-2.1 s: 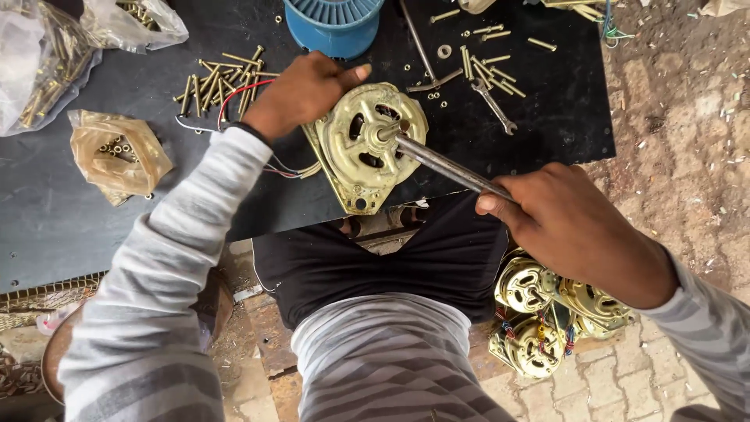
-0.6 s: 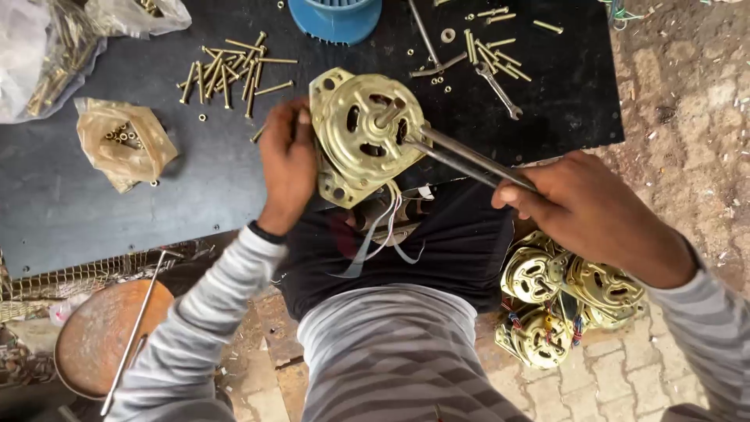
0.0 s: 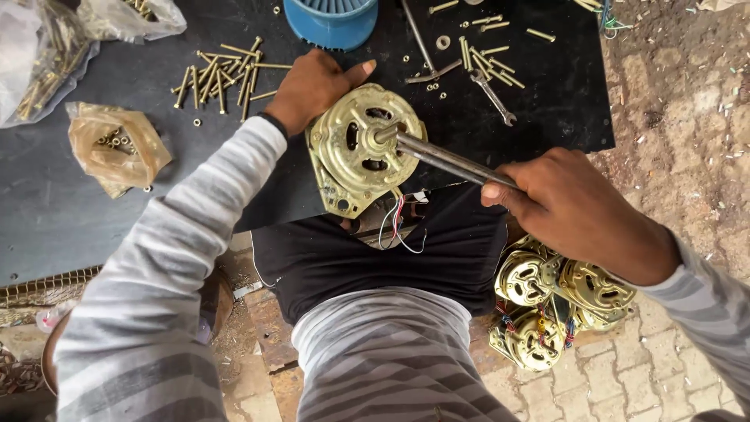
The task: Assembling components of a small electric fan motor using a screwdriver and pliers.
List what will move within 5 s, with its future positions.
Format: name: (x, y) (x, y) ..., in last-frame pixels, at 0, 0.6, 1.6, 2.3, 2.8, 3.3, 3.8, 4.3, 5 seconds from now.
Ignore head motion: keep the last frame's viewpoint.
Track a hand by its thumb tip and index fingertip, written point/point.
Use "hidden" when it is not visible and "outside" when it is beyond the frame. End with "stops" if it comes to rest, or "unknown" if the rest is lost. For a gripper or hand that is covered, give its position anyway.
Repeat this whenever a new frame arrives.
brass fan motor with red, white and blue wires: (364, 143) (368, 147) (367, 121) (367, 146) (376, 141) (373, 142) (367, 145) (363, 140) (358, 147)
steel pincer pliers: (461, 164) (463, 160) (462, 145) (518, 188) (497, 208) (483, 221) (546, 176) (435, 210) (554, 96)
left hand: (369, 68)/(334, 89) (376, 73)/(336, 104) (364, 45)/(335, 72) (371, 158)/(407, 150) (398, 136)/(421, 102) (422, 174)/(387, 115) (395, 148)/(416, 123) (385, 147)/(418, 114) (398, 155)/(412, 134)
right hand: (480, 192)/(504, 207) (478, 189)/(504, 201) (494, 188)/(486, 174) (483, 239)/(528, 163) (506, 228)/(497, 229) (460, 241)/(469, 237) (528, 185)/(528, 185) (425, 240)/(428, 228) (532, 131)/(577, 110)

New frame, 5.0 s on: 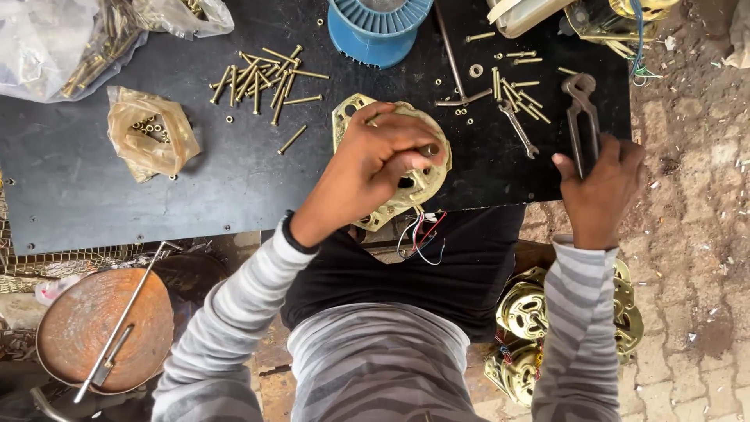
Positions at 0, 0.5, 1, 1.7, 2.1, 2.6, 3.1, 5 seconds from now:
brass fan motor with red, white and blue wires: (390, 155) (389, 156) (384, 163) (366, 183) (376, 187) (195, 313) (23, 204) (47, 184)
left hand: (428, 167)/(445, 148) (324, 135)/(322, 121) (309, 157)/(289, 126) (371, 226)/(327, 127) (389, 196)/(355, 151) (154, 335)/(128, 299) outside outside
right hand: (556, 158)/(604, 144) (400, 175)/(431, 95) (367, 137)/(385, 105) (330, 222)/(329, 99) (426, 206)/(481, 102) (488, 218)/(496, 182) (491, 224)/(496, 196) (413, 130)/(428, 123)

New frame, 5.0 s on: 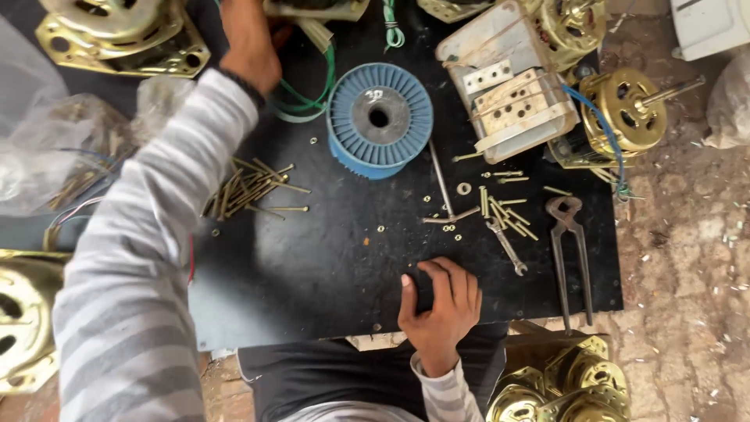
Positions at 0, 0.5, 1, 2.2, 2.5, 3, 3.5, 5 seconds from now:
brass fan motor with green wires: (316, 7) (340, 61) (373, 135) (371, 273) (374, 274) (367, 270) (372, 281) (362, 307)
small bunch of brass bolts: hidden hidden hidden hidden hidden (490, 262) (490, 262) (394, 413)
right hand: (407, 274)/(422, 267) (406, 285)/(420, 277) (408, 286)/(422, 280) (449, 271)/(429, 232) (382, 297)/(391, 291) (362, 315)/(365, 309) (458, 261)/(469, 249) (424, 378)/(409, 367)

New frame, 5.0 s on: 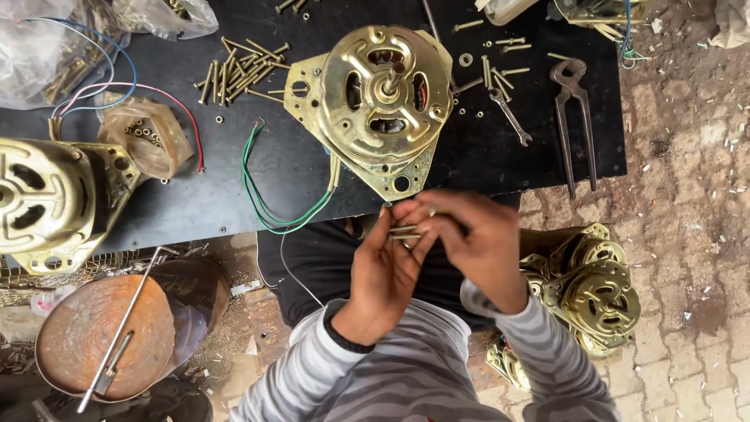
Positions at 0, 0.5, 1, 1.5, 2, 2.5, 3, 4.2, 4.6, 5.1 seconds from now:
small bunch of brass bolts: (405, 233) (325, 214) (268, 76) (304, 101) (279, 113) (377, 173) hidden hidden hidden hidden
long brass bolt: (431, 213) (476, 79) (502, 119) (510, 94) (487, 67) (494, 36) (376, 21) (387, 34) stops
left hand: (379, 208)/(412, 204) (335, 204)/(327, 176) (282, 70)/(273, 71) (289, 109)/(300, 92) (274, 110)/(276, 103) (378, 176)/(368, 166) (417, 211)/(390, 166) (357, 198)/(339, 170) (402, 234)/(417, 213) (407, 208)/(408, 193)
right hand: (434, 213)/(420, 197) (471, 79)/(482, 66) (462, 117)/(469, 106) (513, 94)/(515, 77) (481, 71)/(481, 54) (505, 19)/(509, 13) (382, 3)/outside (489, 73)/(480, 61) (454, 87)/(437, 53) (438, 81)/(437, 57)

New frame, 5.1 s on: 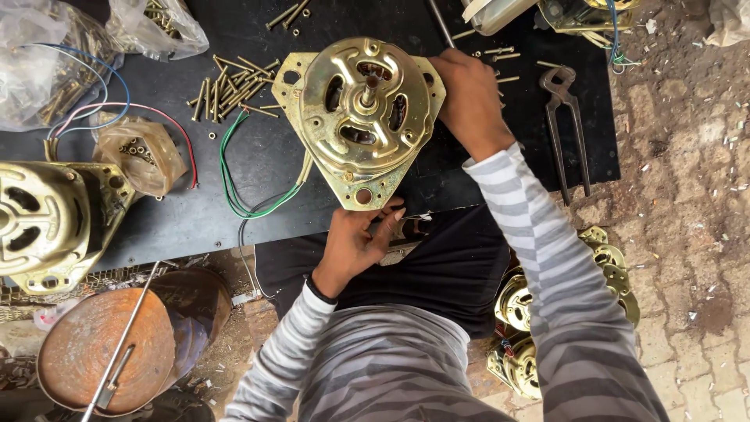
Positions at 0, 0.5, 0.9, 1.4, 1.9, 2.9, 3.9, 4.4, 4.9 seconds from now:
steel T-handle socket wrench: (444, 29) (444, 29) (444, 29) (444, 29) (444, 29) (491, 110) (445, 165) (440, 175) (356, 205)
few small metal nuts: hidden hidden (436, 151) (405, 211) (408, 218) (343, 233) hidden hidden hidden
left hand: (399, 215)/(399, 200) (398, 204)/(398, 195) (399, 178)/(424, 173) (387, 181)/(410, 176) (393, 192)/(417, 179) (326, 201)/(340, 191) (333, 192)/(344, 178) (335, 192)/(345, 179) (339, 193)/(344, 178)
right hand: (425, 88)/(424, 65) (436, 149)/(425, 139) (455, 152)/(436, 144) (443, 145)/(442, 131) (447, 180)/(443, 173) (562, 133)/(561, 121) (461, 175)/(454, 168) (455, 157)/(449, 167) (423, 180)/(393, 170)

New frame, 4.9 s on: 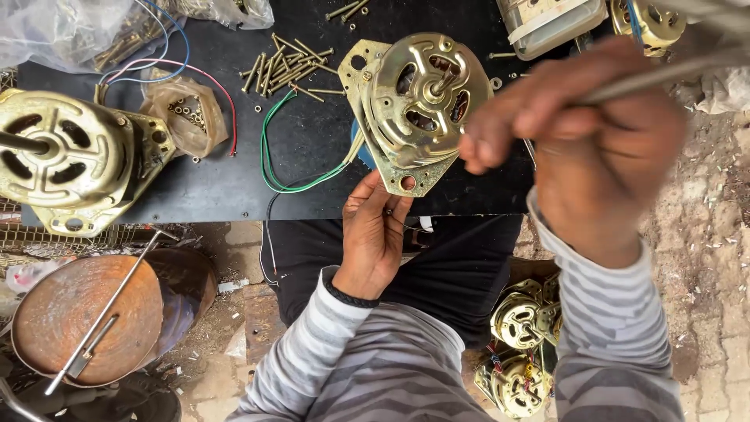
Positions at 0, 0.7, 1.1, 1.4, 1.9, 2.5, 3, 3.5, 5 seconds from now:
steel T-handle socket wrench: (586, 100) (504, 95) (510, 89) (527, 119) (530, 107) (504, 101) (483, 102) (478, 109) (612, 115)
left hand: (386, 178)/(392, 165) (381, 174)/(393, 170) (382, 173)/(393, 168) (384, 174)/(388, 166) (384, 175)/(388, 167) (381, 175)/(385, 165) (381, 175)/(385, 166) (381, 176)/(386, 165) (321, 102)/(339, 121)
right hand: (575, 122)/(523, 124) (448, 119)/(443, 133) (437, 121)/(431, 121) (427, 132)/(424, 129) (448, 151)/(440, 165) (453, 136)/(428, 129) (435, 131)/(434, 132) (432, 130)/(425, 135) (625, 103)/(592, 106)

